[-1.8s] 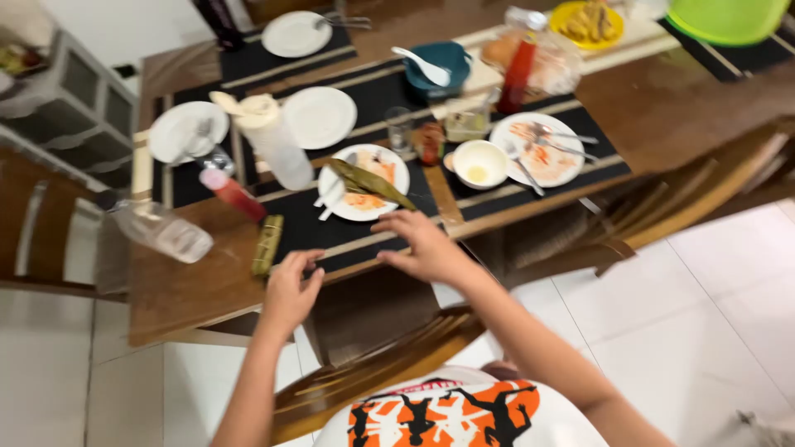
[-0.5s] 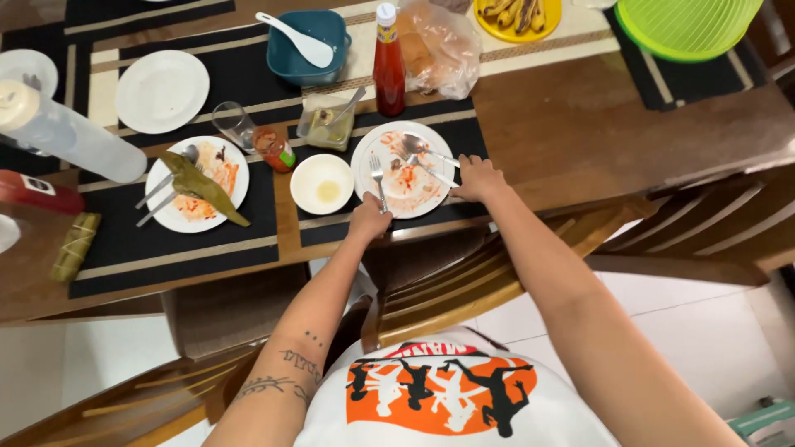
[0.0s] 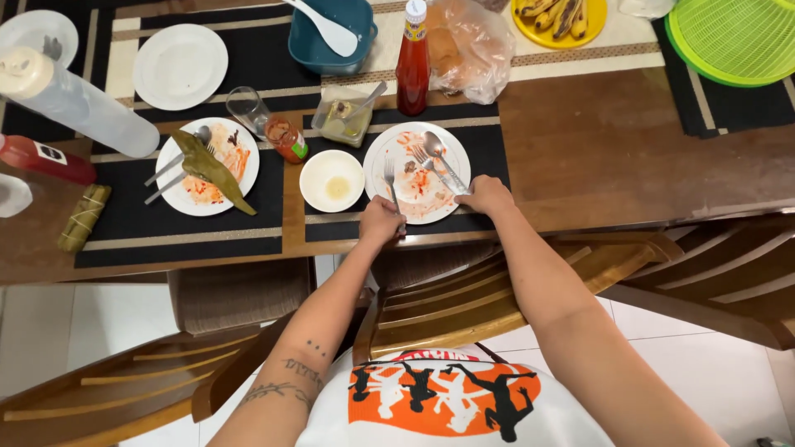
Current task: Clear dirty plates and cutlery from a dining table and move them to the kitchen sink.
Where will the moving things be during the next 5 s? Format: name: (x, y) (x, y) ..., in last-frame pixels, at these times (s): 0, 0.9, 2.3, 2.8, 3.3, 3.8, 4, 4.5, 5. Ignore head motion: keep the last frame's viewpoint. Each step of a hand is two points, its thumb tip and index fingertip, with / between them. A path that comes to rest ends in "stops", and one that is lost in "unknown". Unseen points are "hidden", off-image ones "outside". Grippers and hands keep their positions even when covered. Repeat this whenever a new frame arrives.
white plate with red sauce smears: (416, 173) (416, 173) (452, 143) (398, 163) (393, 176) (390, 177) (391, 175) (434, 150) (441, 165)
bunch of two forks and a spoon: (422, 171) (406, 168) (396, 155) (348, 183) (381, 208) (317, 180) (330, 191) (380, 180) (415, 185)
left hand: (404, 219)/(392, 210) (417, 180)/(422, 193) (388, 177)/(393, 189) (340, 206)/(334, 211) (369, 224)/(366, 237) (320, 209)/(318, 217) (329, 211)/(326, 216) (378, 194)/(382, 212) (412, 199)/(411, 218)
right hand: (456, 202)/(471, 197) (411, 206)/(419, 213) (507, 140)/(498, 144) (447, 151)/(444, 155) (435, 156)/(435, 158) (432, 155)/(431, 158) (434, 152)/(432, 157) (490, 153)/(479, 150) (489, 172)/(482, 172)

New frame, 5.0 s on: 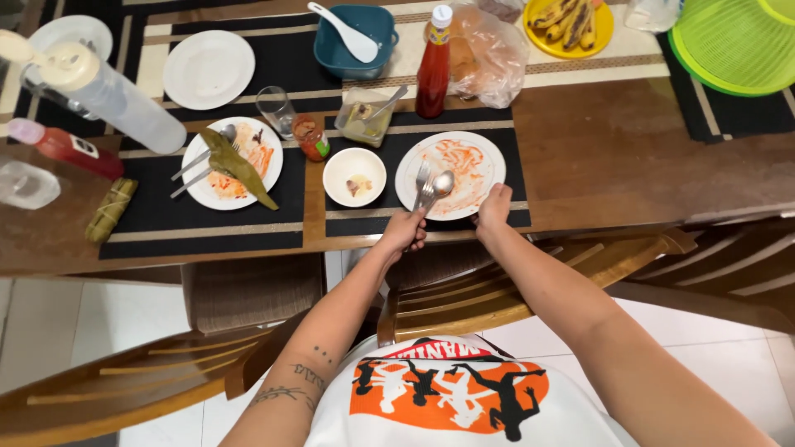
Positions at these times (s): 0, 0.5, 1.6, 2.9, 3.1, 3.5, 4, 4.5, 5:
white plate with red sauce smears: (451, 175) (429, 175) stops
white plate with orange food residue: (231, 163) (231, 163) (231, 163) (230, 186) (233, 177) (253, 174) (276, 168) (347, 177) (377, 201)
bunch of two forks and a spoon: (429, 192) (423, 195) (404, 203) stops
metal spoon and fork pair: (200, 165) (200, 165) (200, 165) (191, 186) (207, 168) (225, 165) (247, 154) (317, 162) (340, 187)
loose green banana leaf wrapper: (236, 166) (236, 166) (236, 166) (235, 181) (299, 151) (342, 184) hidden hidden hidden
left hand: (423, 208)/(422, 227) (421, 212)/(413, 229) (236, 213)/(239, 212) (224, 226)/(212, 222) (227, 224)/(214, 220) (241, 223)/(227, 216) (257, 214)/(246, 207) (323, 230)/(315, 209) (332, 224)/(318, 185)
right hand: (500, 182)/(492, 183) (490, 174)/(470, 188) (272, 205)/(277, 201) (240, 185)/(224, 168) (297, 152)/(297, 142) (340, 192)/(341, 185) (361, 201)/(353, 192) (422, 166)/(402, 158) (439, 173)/(420, 179)

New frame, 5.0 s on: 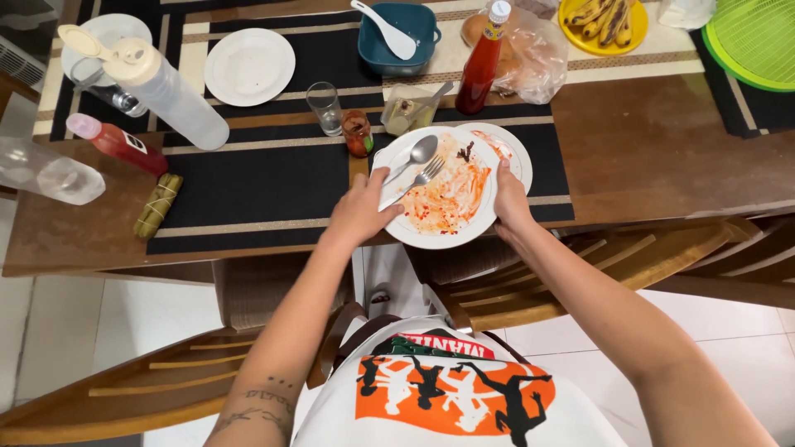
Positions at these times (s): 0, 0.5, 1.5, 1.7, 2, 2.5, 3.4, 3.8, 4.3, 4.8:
white plate with red sauce smears: (502, 151) (502, 151) (502, 151) (502, 151) (502, 151) (502, 151) (479, 173) (489, 177) (501, 165) (501, 162)
white plate with orange food residue: (439, 187) (467, 204) (453, 201) (507, 167) (564, 146) (544, 149) (544, 150) (575, 141) (592, 155) (518, 187)
bunch of two forks and a spoon: (460, 191) (460, 191) (460, 191) (460, 191) (460, 191) (460, 191) (460, 191) (486, 210) (492, 203) (491, 198)
metal spoon and fork pair: (411, 171) (446, 169) (395, 159) (411, 182) (467, 180) (468, 176) (468, 194) (470, 197) (478, 187) (479, 182)
left hand: (401, 209)/(386, 170) (414, 187)/(414, 182) (376, 184)/(367, 189) (413, 184)/(408, 182) (455, 210)/(451, 202) (476, 219)/(462, 204) (453, 204)/(447, 191) (453, 210)/(444, 195) (457, 200)/(451, 185) (459, 197)/(453, 184)
right hand: (506, 158)/(480, 165) (527, 166)/(506, 180) (508, 159)/(491, 180) (577, 151)/(549, 161) (633, 159)/(610, 152) (612, 156)/(592, 151) (610, 166)/(590, 160) (636, 168)/(612, 158) (649, 184)/(635, 177) (561, 173)/(533, 175)

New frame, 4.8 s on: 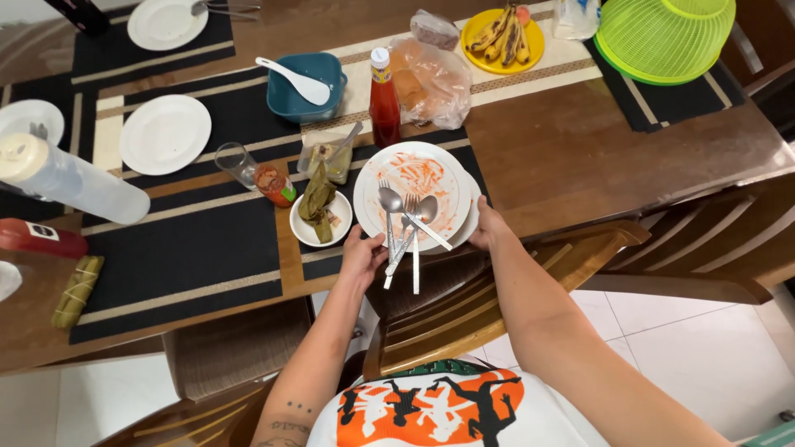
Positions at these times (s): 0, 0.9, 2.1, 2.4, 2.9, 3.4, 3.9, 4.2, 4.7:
white plate with red sauce smears: (412, 196) (424, 211) (445, 210) (445, 210) (445, 210) (445, 210) (445, 210) (445, 210) hidden
white plate with orange food residue: (447, 211) (427, 216) hidden hidden hidden hidden hidden hidden hidden
bunch of two forks and a spoon: (411, 232) (417, 245) (461, 235) (461, 235) (461, 235) (461, 235) (461, 235) (461, 235) hidden
metal spoon and fork pair: (401, 216) (414, 228) (436, 223) (436, 223) (436, 223) (436, 223) (436, 223) (436, 223) hidden
plain white plate: (165, 134) (165, 134) (165, 134) (165, 134) (178, 150) (195, 211) (191, 262) (182, 275) (182, 275)
left hand: (382, 235)/(376, 222) (390, 239)/(372, 223) (53, 321)/(52, 308) (69, 319)/(70, 310) (71, 310)/(70, 299) (86, 315)/(80, 304) (78, 319)/(67, 308) outside outside
right hand: (483, 193)/(460, 197) (472, 190)/(474, 207) (176, 213)/(177, 215) (194, 169)/(195, 174) (192, 175)/(199, 170) (213, 241)/(218, 236) (214, 290)/(233, 299) (127, 343)/(155, 345) outside

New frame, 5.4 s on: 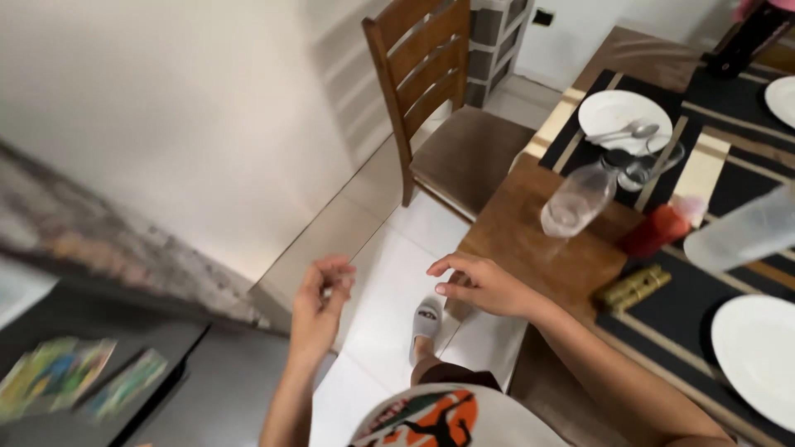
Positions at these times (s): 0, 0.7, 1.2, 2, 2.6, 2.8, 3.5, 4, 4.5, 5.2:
wooden slat-back chair: (445, 118) (445, 118) (445, 118) (449, 71) (460, 103) (469, 111) (462, 108) stops
left hand: (346, 280)/(344, 262) (294, 48)/(292, 39) outside outside outside outside outside outside outside (635, 56)/(641, 62)
right hand: (440, 287)/(432, 273) (364, 62)/(365, 58) (386, 1)/(394, 1) outside outside/(439, 29) (432, 17)/(448, 46) outside/(520, 4) outside/(533, 20) (519, 19)/(524, 36) outside

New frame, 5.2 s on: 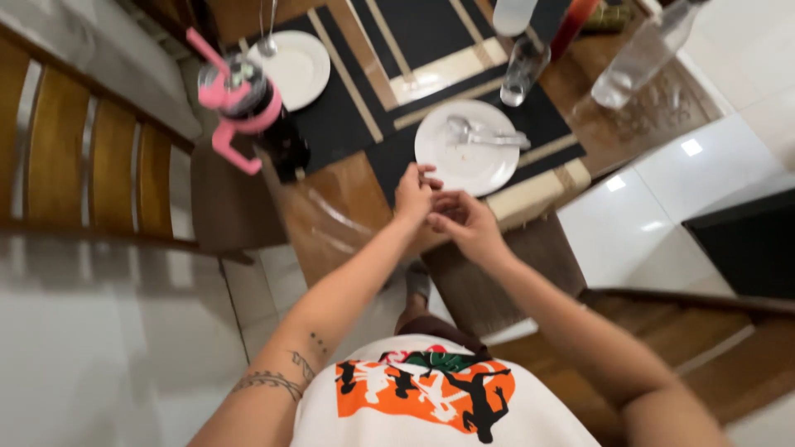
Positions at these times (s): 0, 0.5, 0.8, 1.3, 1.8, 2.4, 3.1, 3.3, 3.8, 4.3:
white plate with crumbs: (466, 148) (466, 148) (467, 150) (395, 167) (373, 170) stops
metal spoon and fork pair: (483, 134) (483, 134) (483, 137) (413, 159) (384, 152) (395, 176) stops
black tumbler with pink handle and straw: (257, 118) (257, 118) (257, 118) (257, 118) (257, 118) (259, 118) (344, 56) (395, 39) (416, 41) (415, 32)
left hand: (425, 184)/(432, 170) (421, 160)/(412, 147) (423, 162)/(415, 151) (350, 160)/(352, 145) (322, 179)/(319, 172) (252, 158)/(243, 152) (320, 95)/(317, 78) (363, 80)/(364, 62) (380, 92)/(378, 75) (276, 126)/(268, 124)
right hand: (435, 217)/(434, 201) (461, 164)/(463, 142) (457, 156)/(460, 156) (425, 157)/(426, 154) (342, 161)/(340, 146) (254, 140)/(264, 82) (312, 83)/(332, 58) (364, 67)/(397, 43) (398, 90)/(428, 59) (303, 119)/(310, 113)

